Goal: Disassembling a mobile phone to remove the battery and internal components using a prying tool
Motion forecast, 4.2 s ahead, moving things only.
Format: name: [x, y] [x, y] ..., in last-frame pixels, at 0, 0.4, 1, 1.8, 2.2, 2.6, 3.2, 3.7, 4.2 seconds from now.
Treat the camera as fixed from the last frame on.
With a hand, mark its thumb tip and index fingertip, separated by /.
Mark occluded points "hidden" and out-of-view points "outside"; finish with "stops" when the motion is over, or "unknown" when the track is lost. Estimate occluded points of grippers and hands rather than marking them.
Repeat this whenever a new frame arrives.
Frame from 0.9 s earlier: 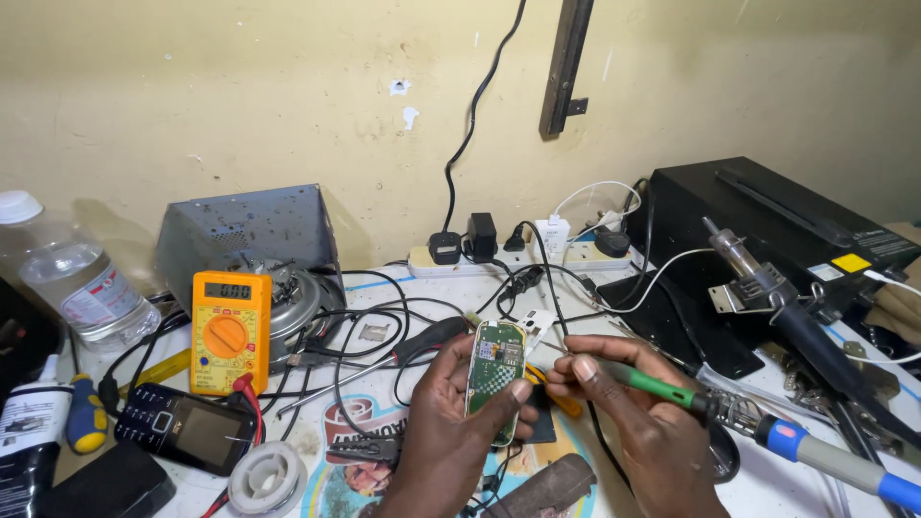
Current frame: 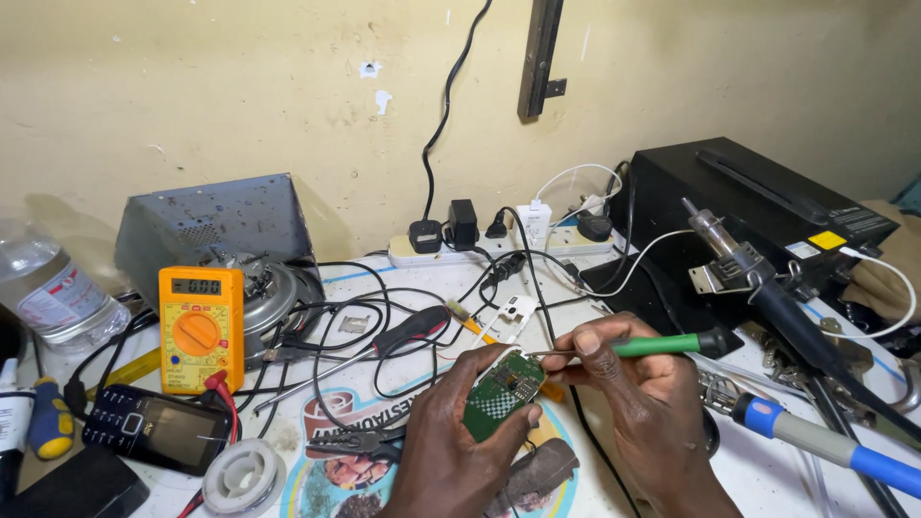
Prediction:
green-handled screwdriver: [640, 347] [623, 336] [639, 334] [648, 334] [591, 393] [568, 404] [583, 373] [596, 371] [597, 380]
green phone circuit board: [502, 394] [511, 409] [516, 406] [484, 381] [455, 389] [450, 382] [429, 386] [438, 384] [446, 388]
white phone housing with screen: [502, 388] [511, 403] [518, 403] [507, 372] [470, 385] [469, 380] [462, 379] [480, 376] [512, 366]
left hand: [532, 408]/[515, 353] [539, 422]/[513, 342] [544, 422]/[513, 363] [520, 385]/[491, 339] [461, 345]/[433, 329] [453, 339]/[414, 333] [424, 340]/[444, 314] [429, 323]/[460, 304] [429, 325]/[469, 296]
right hand: [583, 335]/[573, 351] [589, 326]/[582, 341] [598, 321]/[583, 340] [614, 313]/[580, 324] [532, 378]/[529, 376] [513, 400]/[512, 403] [535, 366]/[530, 379] [538, 357]/[529, 354] [530, 383]/[546, 347]

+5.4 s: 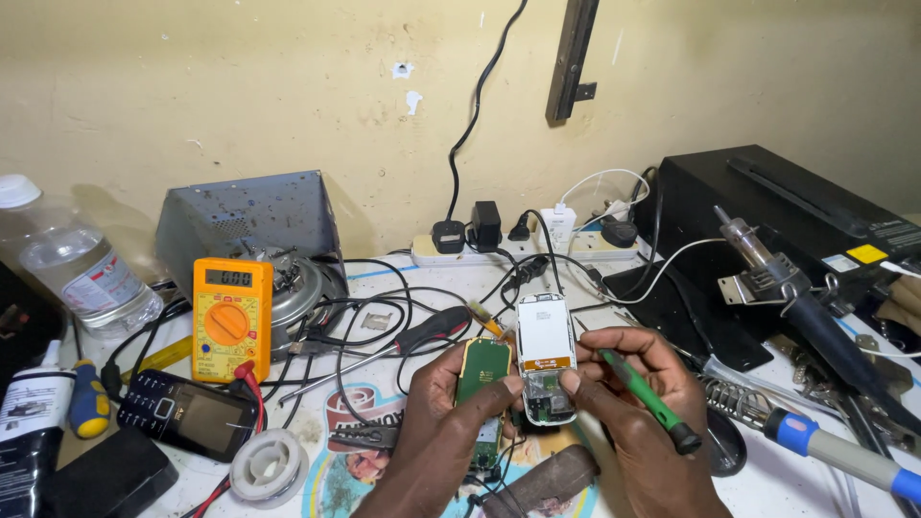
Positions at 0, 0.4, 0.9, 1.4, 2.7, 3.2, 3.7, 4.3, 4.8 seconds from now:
green-handled screwdriver: [636, 386] [628, 393] [613, 390] [604, 391] [591, 406] [617, 407] [664, 419] [663, 425] [675, 417]
green phone circuit board: [484, 396] [476, 392] [473, 392] [463, 390] [470, 370] [486, 346] [508, 344] [512, 345] [522, 333]
white phone housing with screen: [547, 361] [539, 366] [526, 377] [510, 367] hidden hidden hidden hidden hidden
left hand: [521, 377]/[524, 358] [513, 369]/[515, 359] [524, 367]/[520, 341] [509, 356]/[502, 337] [451, 319]/[481, 287] [496, 330]/[485, 279] [519, 332]/[511, 281] [524, 335]/[521, 281] [527, 346]/[527, 286]
right hand: [563, 378]/[587, 342] [555, 382]/[579, 348] [548, 384]/[554, 348] [545, 399]/[542, 356] [536, 378]/[521, 377] [549, 374]/[543, 391] [580, 393]/[568, 396] [575, 395]/[569, 410] [589, 381]/[580, 399]

